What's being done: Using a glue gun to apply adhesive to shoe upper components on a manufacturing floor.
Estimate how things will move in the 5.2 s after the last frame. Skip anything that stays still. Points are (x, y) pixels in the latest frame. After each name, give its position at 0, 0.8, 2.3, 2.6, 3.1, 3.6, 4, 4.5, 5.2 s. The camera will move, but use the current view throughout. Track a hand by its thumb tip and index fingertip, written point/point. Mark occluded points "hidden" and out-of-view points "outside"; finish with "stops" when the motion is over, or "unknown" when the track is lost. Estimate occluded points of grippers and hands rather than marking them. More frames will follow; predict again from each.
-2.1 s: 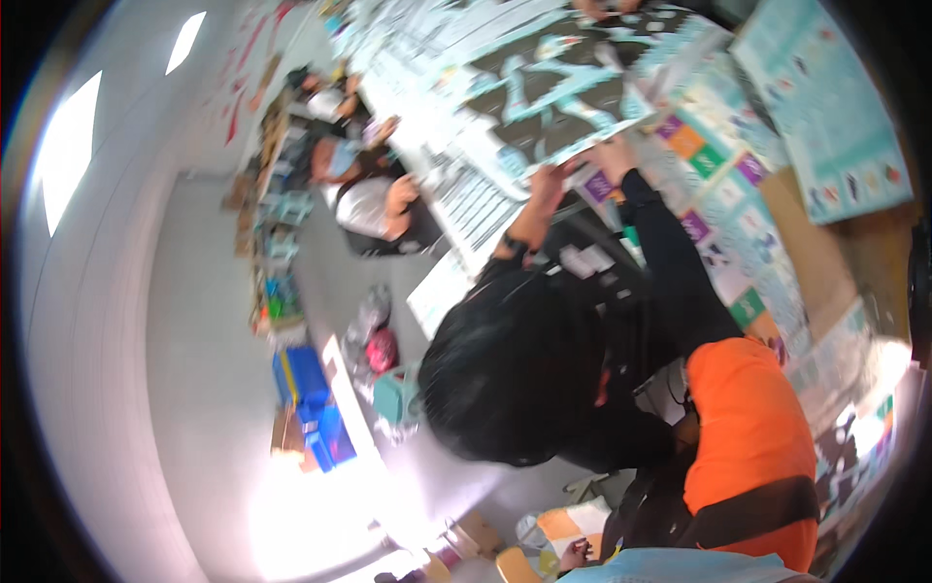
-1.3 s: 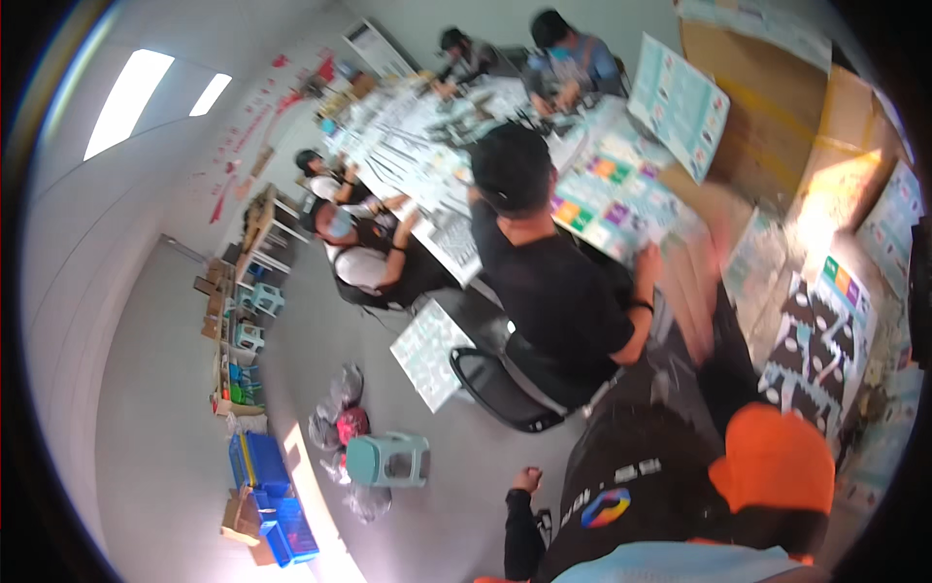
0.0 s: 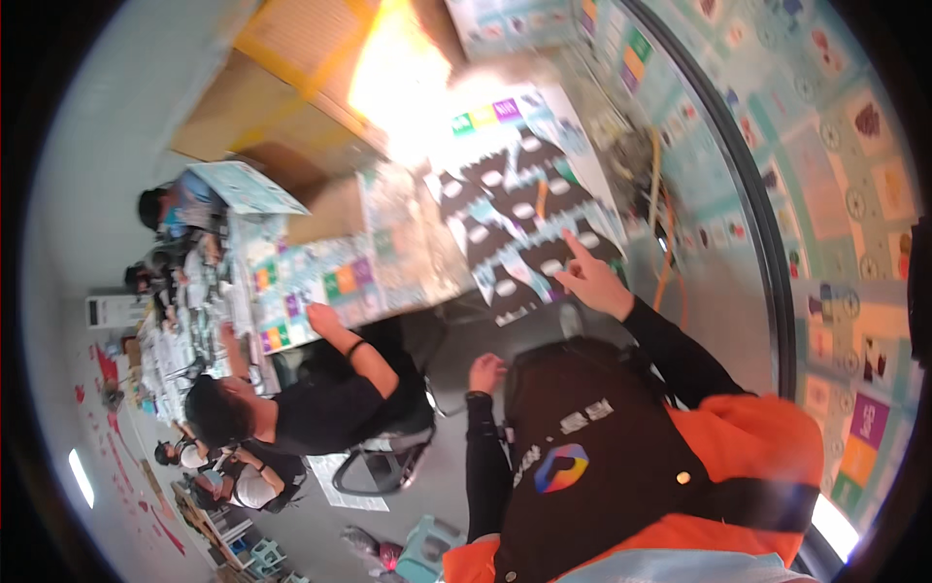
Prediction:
glue spray gun with red handle: hidden hidden (606, 210) (604, 207) (612, 220) (614, 216) (604, 221) (612, 213) (568, 227)
left hand: (492, 358)/(491, 354) (479, 302)/(478, 289) (573, 236)/(572, 220) (573, 235)/(573, 221) (574, 234)/(573, 221) (571, 235)/(572, 221) (569, 235)/(570, 222) (569, 236)/(570, 222) (542, 268)/(544, 248)
right hand: (552, 282)/(554, 245) (616, 262)/(614, 260) (609, 225)/(604, 219) (607, 223)/(604, 219) (612, 235)/(608, 227) (617, 232)/(614, 225) (605, 233)/(603, 227) (614, 231)/(613, 225) (576, 240)/(573, 234)

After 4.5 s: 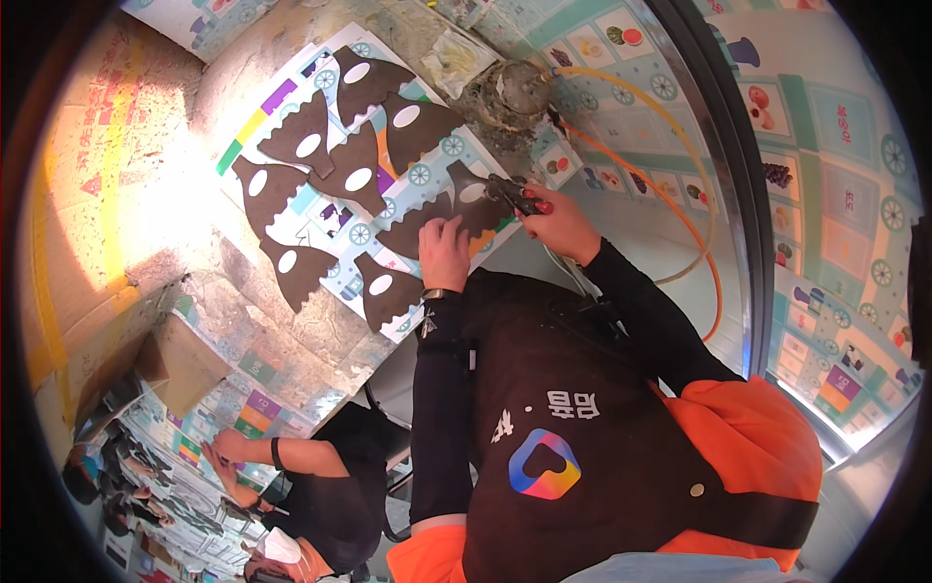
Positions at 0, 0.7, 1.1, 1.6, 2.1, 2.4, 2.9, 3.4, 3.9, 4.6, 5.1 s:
glue spray gun with red handle: (517, 197) (473, 246) (460, 250) (462, 248) (479, 256) (479, 260) (476, 251) (491, 229) (440, 274) (422, 284) (425, 270)
dark brown shoe upper piece: (387, 291) (387, 291) (387, 291) (387, 291) (387, 291) (387, 291) (387, 291) (344, 314) (406, 271) (407, 273) (402, 279)
left hand: (465, 234)/(459, 218) (452, 289)/(444, 266) (456, 293)/(446, 264) (457, 295)/(446, 264) (458, 298)/(446, 267) (458, 299)/(446, 269) (456, 302)/(443, 274) (351, 331)/(332, 343) (398, 301)/(386, 311) (400, 303)/(395, 313) (399, 304)/(396, 316)
right hand: (530, 222)/(524, 212) (491, 261)/(482, 251) (478, 266)/(473, 259) (478, 265)/(472, 258) (499, 269)/(492, 263) (499, 274)/(491, 265) (497, 269)/(480, 257) (514, 257)/(489, 234) (465, 289)/(445, 281) (447, 294)/(434, 289) (445, 281)/(436, 274)

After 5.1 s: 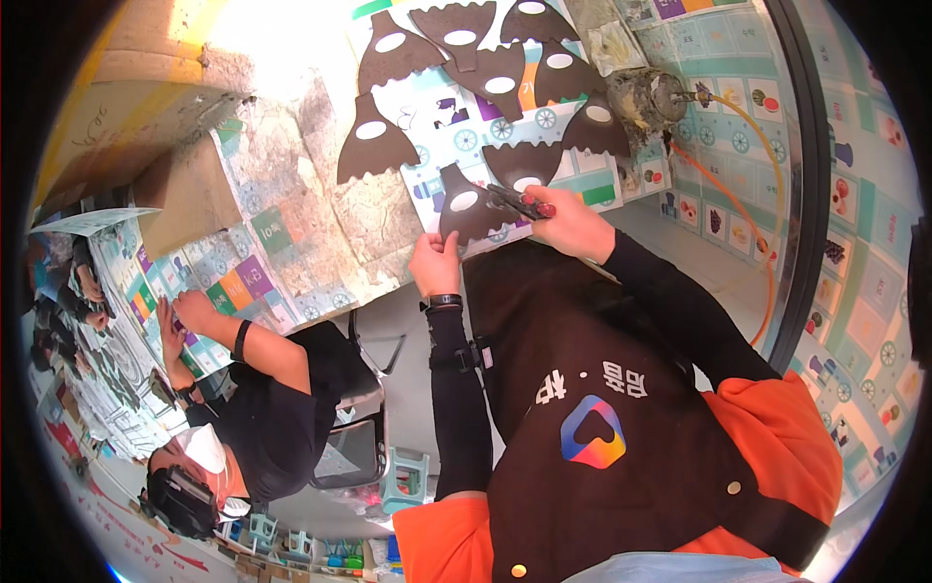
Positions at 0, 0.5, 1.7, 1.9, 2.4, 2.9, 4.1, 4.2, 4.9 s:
glue spray gun with red handle: (518, 203) (504, 203) (573, 170) (570, 169) (574, 168) (498, 145) (492, 144) (491, 143) (484, 138)
dark brown shoe upper piece: (470, 210) (467, 212) (497, 213) stops
dark brown shoe upper piece: (374, 143) (374, 143) (374, 143) (378, 141) (399, 148) (450, 153) hidden hidden hidden
left hand: (455, 233)/(444, 244) (455, 234)/(444, 244) (364, 167)/(333, 159) (380, 163)/(345, 146) (437, 157)/(425, 160) (437, 185)/(419, 176) unknown
right hand: (534, 220)/(526, 211) (519, 220)/(512, 210) (583, 207)/(566, 184) (578, 206)/(561, 182) (581, 204)/(564, 180) (514, 172)/(502, 160) (509, 170)/(498, 162) (507, 169)/(497, 161) (502, 164)/(492, 154)

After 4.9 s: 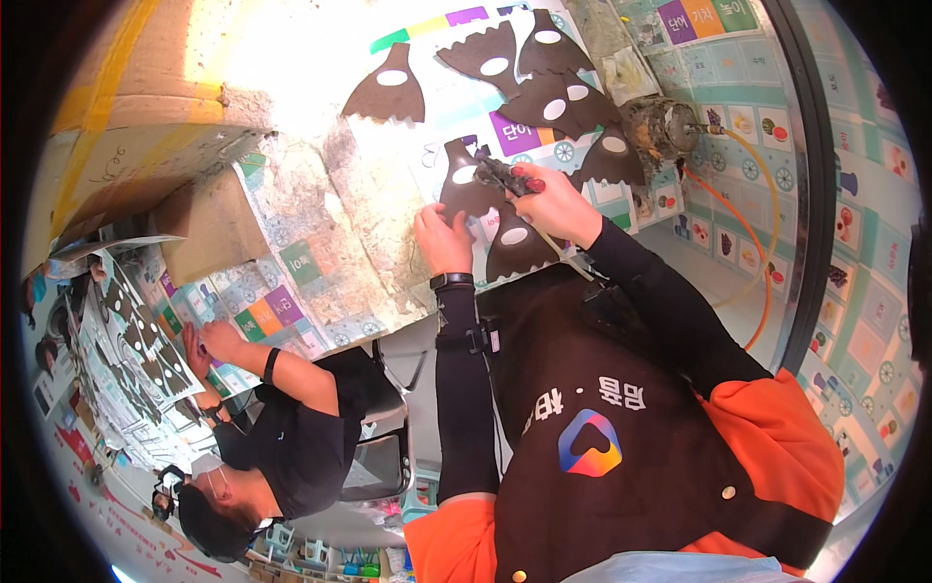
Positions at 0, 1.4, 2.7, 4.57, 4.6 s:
glue spray gun with red handle: (505, 176) (527, 189) (601, 156) (574, 142) (577, 144)
dark brown shoe upper piece: hidden (469, 181) (445, 235) stops
dark brown shoe upper piece: (543, 103) (543, 103) (608, 119) (574, 117) (572, 118)
right hand: (523, 203)/(513, 192) (543, 211)/(528, 197) (609, 188)/(594, 170) (577, 172)/(568, 155) (579, 173)/(571, 157)

